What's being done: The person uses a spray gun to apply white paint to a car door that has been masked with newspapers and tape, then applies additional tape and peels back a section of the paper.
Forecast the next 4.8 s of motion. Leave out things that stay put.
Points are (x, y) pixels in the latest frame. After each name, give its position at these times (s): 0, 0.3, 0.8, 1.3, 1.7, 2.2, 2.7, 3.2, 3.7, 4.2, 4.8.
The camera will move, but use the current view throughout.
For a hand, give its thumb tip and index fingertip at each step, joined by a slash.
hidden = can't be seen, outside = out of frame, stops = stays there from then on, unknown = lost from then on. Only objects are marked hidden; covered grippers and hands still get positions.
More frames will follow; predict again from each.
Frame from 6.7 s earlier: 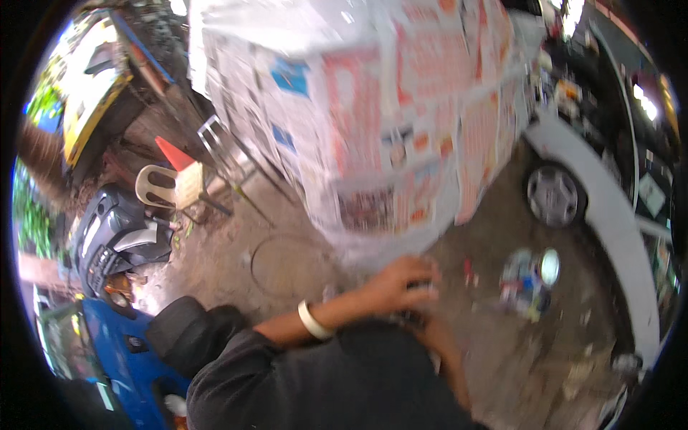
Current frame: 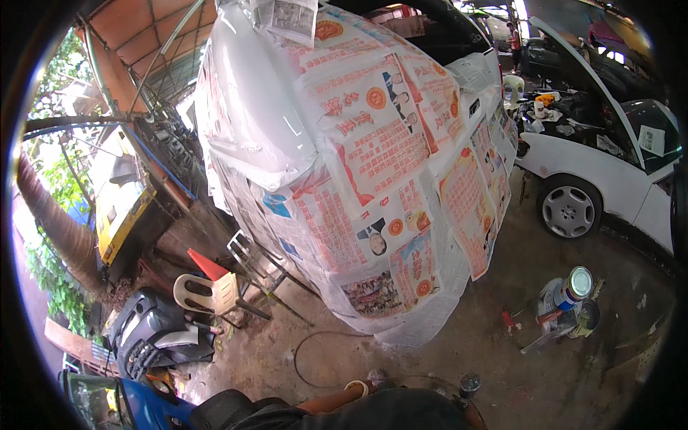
paint spray gun with air hose: hidden hidden hidden (405, 370) (340, 332) (286, 314) (269, 287) (264, 283) (240, 273) (224, 263) (237, 250)
roll of masking tape: (357, 388) (358, 396) (353, 412) (327, 417) (293, 413) (264, 388) (242, 365) (237, 324) (236, 313) (231, 309) (211, 321)
left hand: (378, 384)/(371, 384) (376, 389)/(370, 389) (368, 397)/(361, 401) (337, 401)/(335, 406) (293, 399)/(297, 402) (275, 404)/(279, 406) (249, 355)/(250, 354) (245, 311)/(245, 318) (243, 308)/(245, 311) (235, 304)/(238, 306) (219, 316)/(221, 320)

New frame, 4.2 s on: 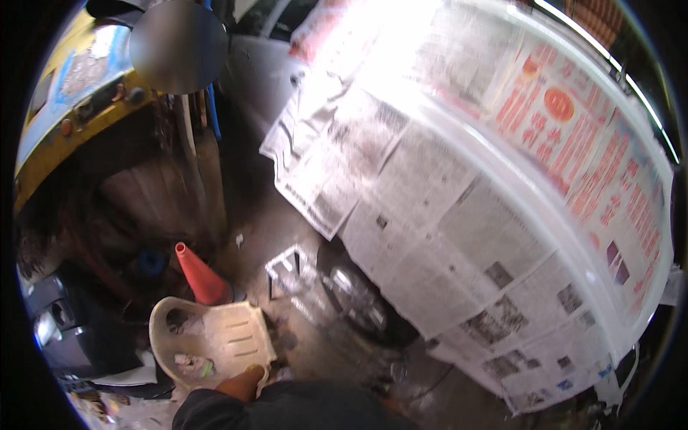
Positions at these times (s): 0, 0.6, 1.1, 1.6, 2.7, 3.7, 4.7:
paint spray gun with air hose: (389, 378) (380, 345) (370, 343) (383, 342) (389, 353) stops
roll of masking tape: (258, 375) (237, 405) outside outside (187, 399) outside (251, 200)
beige plastic chair: (215, 342) (215, 342) (215, 342) (215, 342) (212, 346) (187, 376) hidden
left hand: (274, 374)/(267, 370) (256, 400)/(252, 400) (267, 414)/(265, 416) (270, 414)/(268, 415) (185, 378)/(171, 379) (152, 416)/(148, 415) (269, 182)/(276, 173)
right hand: (369, 382)/(372, 378) (367, 366)/(373, 362) (358, 362)/(364, 355) (372, 358)/(379, 355) (390, 375)/(405, 370) (276, 392)/(286, 386) (268, 200)/(254, 198)

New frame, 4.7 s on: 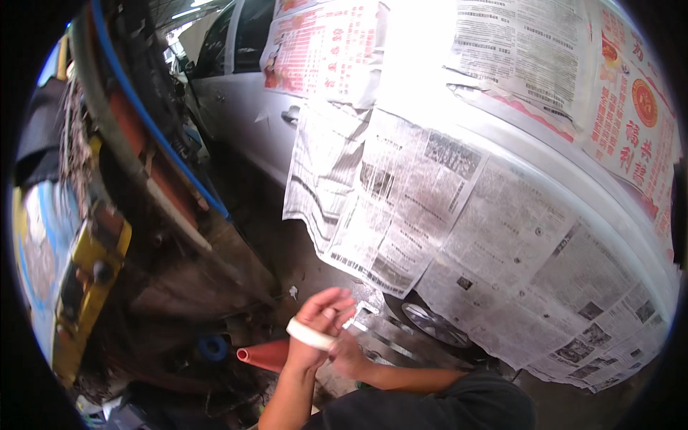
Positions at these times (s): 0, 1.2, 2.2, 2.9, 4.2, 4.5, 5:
roll of masking tape: (312, 335) (388, 259) (404, 275) (415, 287) (411, 301) stops
left hand: (327, 312)/(331, 295) (385, 249)/(404, 248) (406, 271)/(417, 276) (394, 284)/(403, 278) (395, 292)/(398, 290) stops
right hand: (337, 340)/(312, 320) (367, 261)/(373, 266) (386, 281)/(384, 277) (393, 296)/(415, 285) (392, 303)/(412, 294) (392, 302)/(407, 292) (394, 302)/(408, 300)

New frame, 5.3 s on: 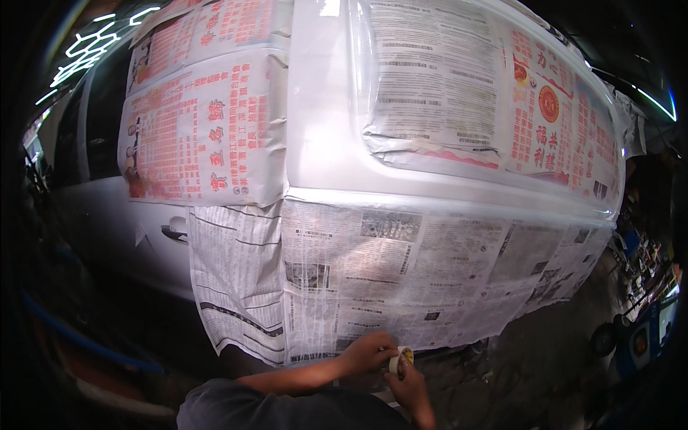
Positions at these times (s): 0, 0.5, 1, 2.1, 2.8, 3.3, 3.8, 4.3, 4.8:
roll of masking tape: (401, 361) (402, 358) (390, 376) (415, 297) (392, 252) (368, 214) (352, 203) (373, 239) (377, 236)
torn strip of masking tape: hidden hidden (423, 334) (447, 314) (428, 264) (370, 223) (354, 199) (316, 104) (318, 97)
left hand: (394, 354)/(393, 351) (398, 341)/(400, 331) (404, 351)/(409, 327) (426, 310)/(439, 314) (389, 272)/(420, 262) (353, 230)/(378, 232) (343, 208)/(365, 204) (341, 278)/(400, 248) (354, 269)/(407, 246)
right hand: (388, 373)/(395, 357) (398, 364)/(396, 361) (420, 340)/(423, 335) (448, 321)/(451, 319) (440, 270)/(451, 275) (349, 217)/(403, 202) (341, 203)/(351, 196) (319, 114)/(313, 96) (325, 105)/(311, 87)

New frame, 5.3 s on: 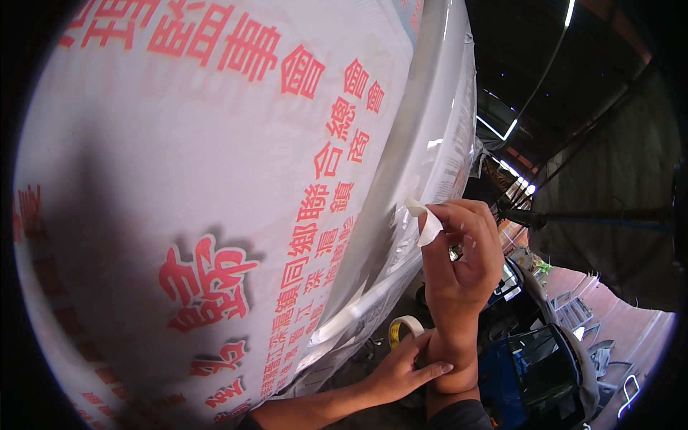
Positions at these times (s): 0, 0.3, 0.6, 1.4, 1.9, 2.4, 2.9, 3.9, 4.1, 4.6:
roll of masking tape: (405, 333) (404, 332) (405, 333) (403, 338) (402, 337) (397, 339) (397, 339) (358, 418) (345, 417) (373, 393)
torn strip of masking tape: (426, 220) (419, 217) (437, 217) (478, 217) (458, 147) (456, 147) (459, 152) hidden hidden hidden
left hand: (448, 369)/(444, 335) (446, 367)/(442, 342) (447, 366)/(442, 341) (446, 372)/(438, 330) (434, 363)/(430, 328) (429, 364)/(421, 325) (428, 365)/(419, 328) (363, 426)/(369, 419) (350, 424)/(350, 419) (372, 395)/(368, 394)

